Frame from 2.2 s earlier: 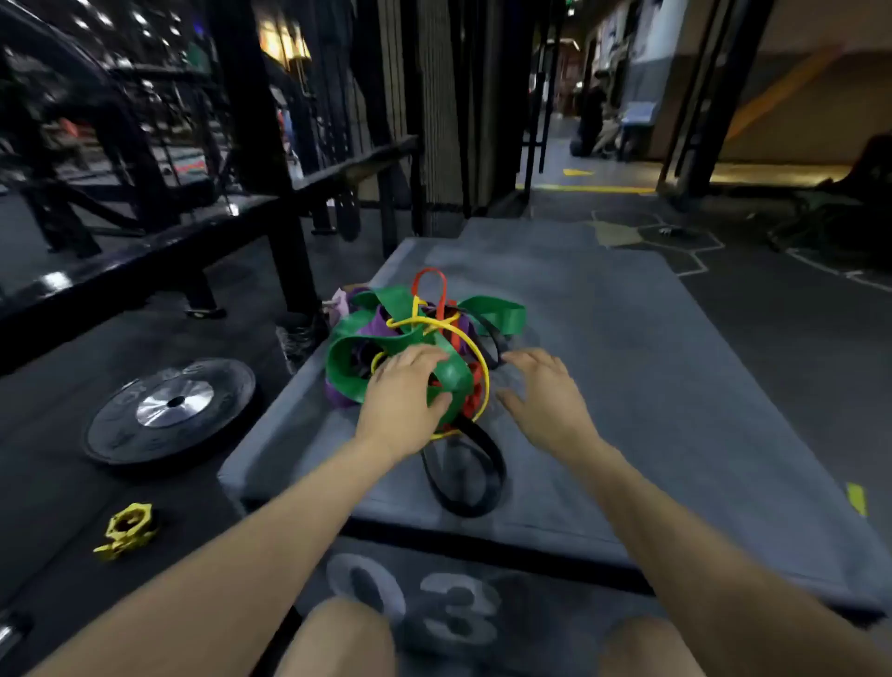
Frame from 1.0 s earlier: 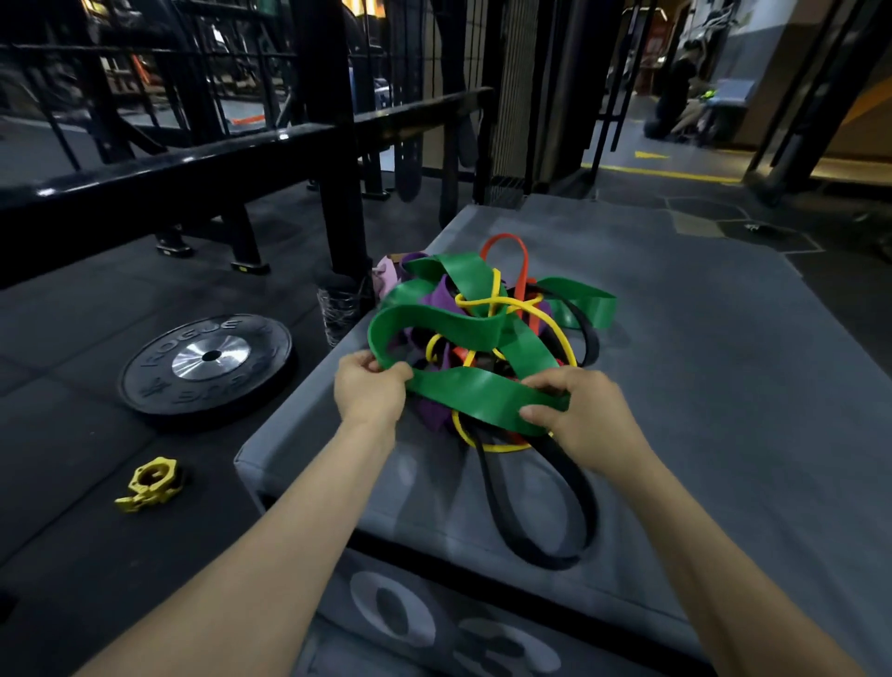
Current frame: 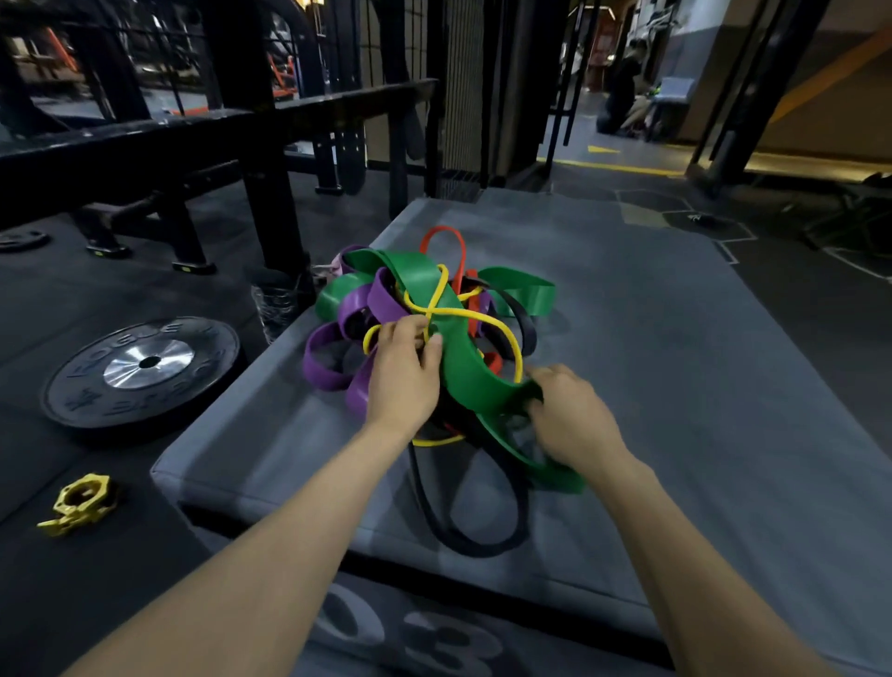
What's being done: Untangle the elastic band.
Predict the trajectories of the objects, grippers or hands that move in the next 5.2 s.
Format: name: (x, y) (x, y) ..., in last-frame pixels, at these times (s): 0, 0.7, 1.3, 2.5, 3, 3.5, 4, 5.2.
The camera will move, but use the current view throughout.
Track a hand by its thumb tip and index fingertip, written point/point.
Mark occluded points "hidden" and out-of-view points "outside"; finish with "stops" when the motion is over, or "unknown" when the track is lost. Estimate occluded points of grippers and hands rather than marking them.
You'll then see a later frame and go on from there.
wide green resistance band: (467, 363) (461, 366) (442, 354) (498, 322) (505, 357) (484, 357) (493, 346) (506, 304)
thin yellow resistance band: (439, 314) (459, 325) (411, 391) (401, 361) (451, 360) (434, 360) (430, 364) (416, 360)
left hand: (436, 332)/(429, 318) (460, 319)/(455, 351) (427, 374)/(409, 394) (348, 332)/(360, 337) (469, 398)/(474, 378) (470, 425)/(469, 411) (451, 444)/(466, 410) (385, 392)/(368, 377)
right hand: (539, 399)/(527, 386) (514, 384)/(489, 363) (450, 443)/(439, 461) (550, 302)/(546, 311) (525, 336)/(518, 340) (491, 372)/(529, 395) (505, 384)/(519, 360) (522, 341)/(540, 359)

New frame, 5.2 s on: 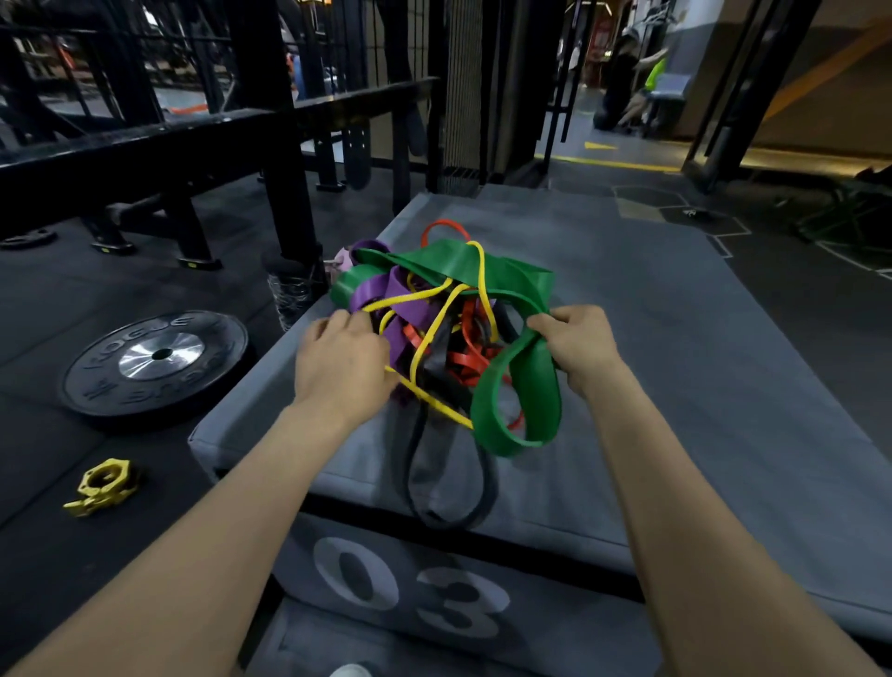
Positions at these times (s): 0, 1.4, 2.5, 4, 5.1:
wide green resistance band: (509, 286) (500, 313) (469, 335) (362, 277) (363, 336)
thin yellow resistance band: (429, 335) (485, 303) (462, 321) (464, 300) (394, 320)
left hand: (400, 366)/(384, 354) (478, 333)/(502, 274) (450, 330)/(453, 308) (369, 309)/(352, 288) (358, 300)/(341, 325)
right hand: (524, 320)/(540, 335) (506, 322)/(484, 300) (478, 304)/(480, 318) (548, 301)/(546, 312) (389, 322)/(388, 286)

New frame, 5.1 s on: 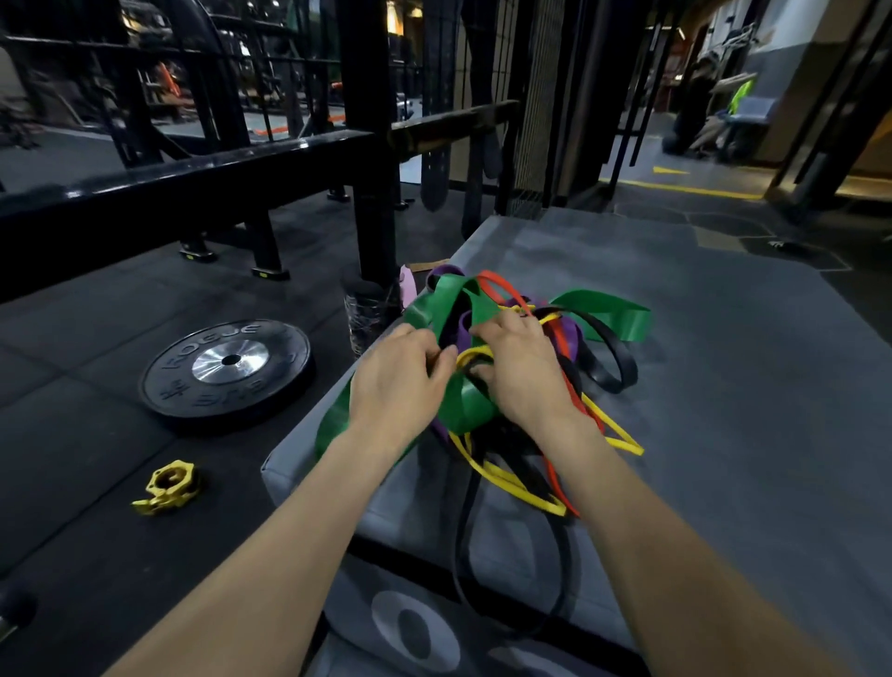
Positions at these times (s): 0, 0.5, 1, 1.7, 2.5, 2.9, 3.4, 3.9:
wide green resistance band: (453, 377) (500, 415) (495, 368) (510, 410) (502, 386) (513, 403) (533, 449) (541, 510)
thin yellow resistance band: (481, 357) (517, 324) (557, 372) (504, 415) (496, 400) (492, 339) (506, 332) (493, 380)
black resistance band: (513, 482) (513, 482) (513, 482) (513, 482) (465, 479) (464, 464) (465, 454) (425, 486)
left hand: (450, 336)/(429, 362) (514, 388)/(496, 374) (480, 398)/(466, 424) (487, 451)/(463, 438) (480, 450)/(456, 462) (469, 336)/(468, 345) (502, 348)/(497, 345) (492, 421)/(458, 412)
right hand: (476, 359)/(476, 320) (530, 307)/(530, 306) (587, 368)/(588, 362) (531, 470)/(521, 451) (501, 454)/(496, 432) (508, 456)/(507, 413) (520, 369)/(544, 293) (515, 376)/(514, 387)

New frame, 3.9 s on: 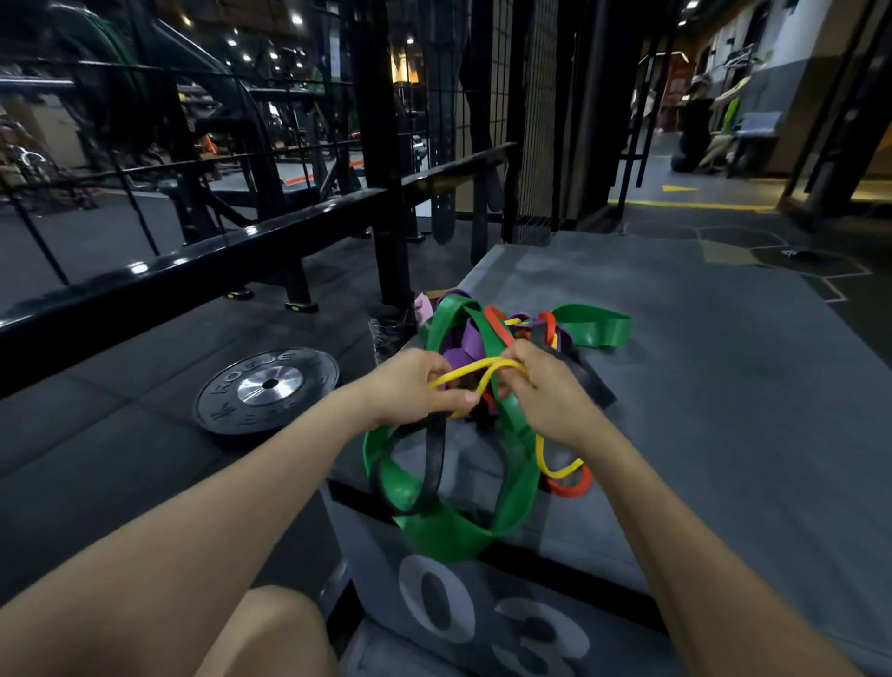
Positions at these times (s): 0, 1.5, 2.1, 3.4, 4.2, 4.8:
thin yellow resistance band: (481, 368) (510, 404) (520, 392) (613, 427) (599, 478) (605, 472)
red resistance band: (509, 335) (509, 335) (509, 335) (556, 403) (565, 407) (552, 416)
black resistance band: (432, 447) (501, 434) (538, 438) (571, 370) (557, 380) (541, 381)
left hand: (480, 398)/(456, 395) (460, 382)/(451, 386) (504, 396)/(513, 409) (545, 384)/(558, 343) (557, 424)/(569, 402) (552, 434)/(530, 404)
right hand: (498, 366)/(497, 374) (507, 450)/(523, 438) (521, 416)/(525, 404) (637, 398)/(614, 379) (584, 395)/(583, 397) (557, 408)/(565, 407)

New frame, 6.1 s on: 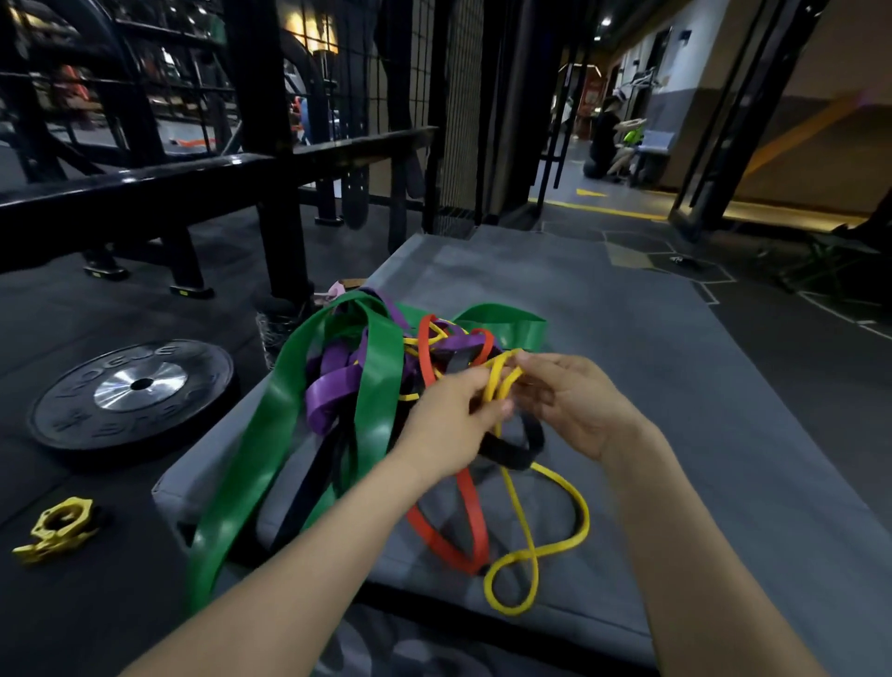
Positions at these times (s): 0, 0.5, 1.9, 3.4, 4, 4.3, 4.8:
thin yellow resistance band: (513, 482) (525, 475) (476, 454) (525, 460) (512, 434) stops
purple resistance band: (337, 380) (337, 380) (337, 380) (337, 380) (337, 380) (337, 380) (489, 347)
black resistance band: (502, 444) (516, 441) (436, 372) (470, 367) (461, 334) (461, 317) (461, 349)
left hand: (511, 405)/(509, 404) (519, 370)/(525, 372) (382, 331)/(357, 319) (490, 340)/(480, 346) (465, 350)/(451, 351) (462, 383)/(462, 351) (437, 361)/(440, 350)
right hand: (511, 357)/(498, 366) (502, 393)/(503, 406) (446, 401)/(471, 389) (500, 399)/(501, 394) (473, 372)/(486, 377) (508, 314)/(511, 337) (478, 390)/(486, 385)

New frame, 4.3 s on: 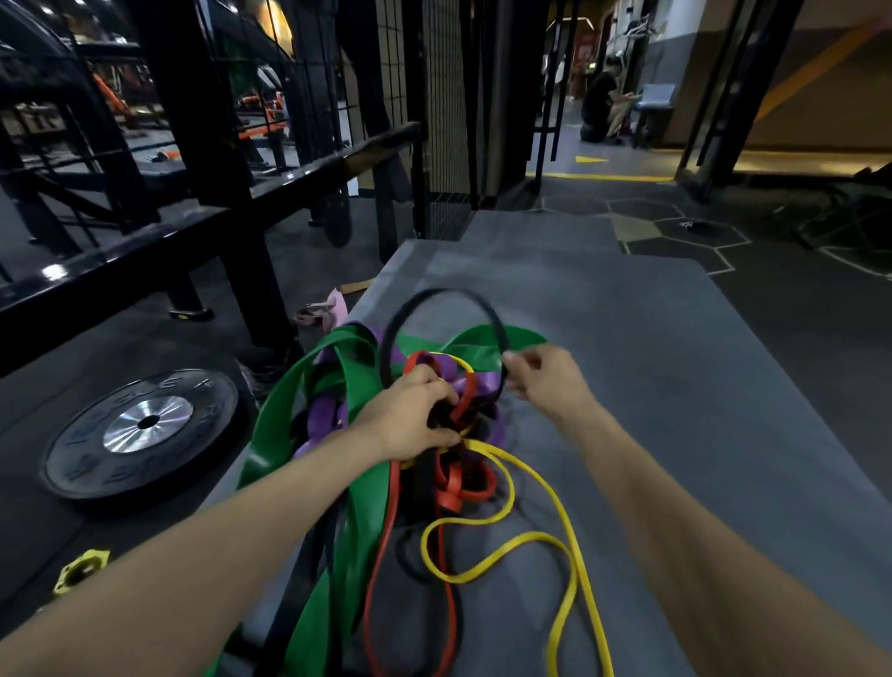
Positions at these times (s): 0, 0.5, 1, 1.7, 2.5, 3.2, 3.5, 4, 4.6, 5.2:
thin yellow resistance band: (509, 523) (509, 523) (509, 523) (509, 523) (509, 523) (384, 593) (373, 609) (382, 604) (367, 592) (350, 483)
purple resistance band: (328, 412) (477, 421) (527, 364) (397, 390) (344, 363) (354, 393) (355, 397) (355, 409) (352, 419) (348, 400)
black resistance band: (453, 356) (455, 395) (434, 396) (414, 449) (354, 364) (357, 406) stops
left hand: (458, 436)/(457, 396) (428, 418)/(431, 402) (467, 379)/(462, 375) (398, 393)/(381, 408) (368, 414)/(356, 416) (334, 421)/(316, 416) (337, 422)/(322, 407) (339, 429)/(317, 419) (334, 438)/(309, 425) (325, 417)/(304, 403)
right hand: (502, 352)/(508, 377) (477, 441)/(484, 439) (530, 355)/(561, 347) (451, 424)/(432, 425) (372, 340)/(374, 334) (396, 435)/(366, 432) (386, 424)/(379, 430) (393, 430)/(368, 415) (360, 461)/(352, 437) (437, 340)/(428, 348)

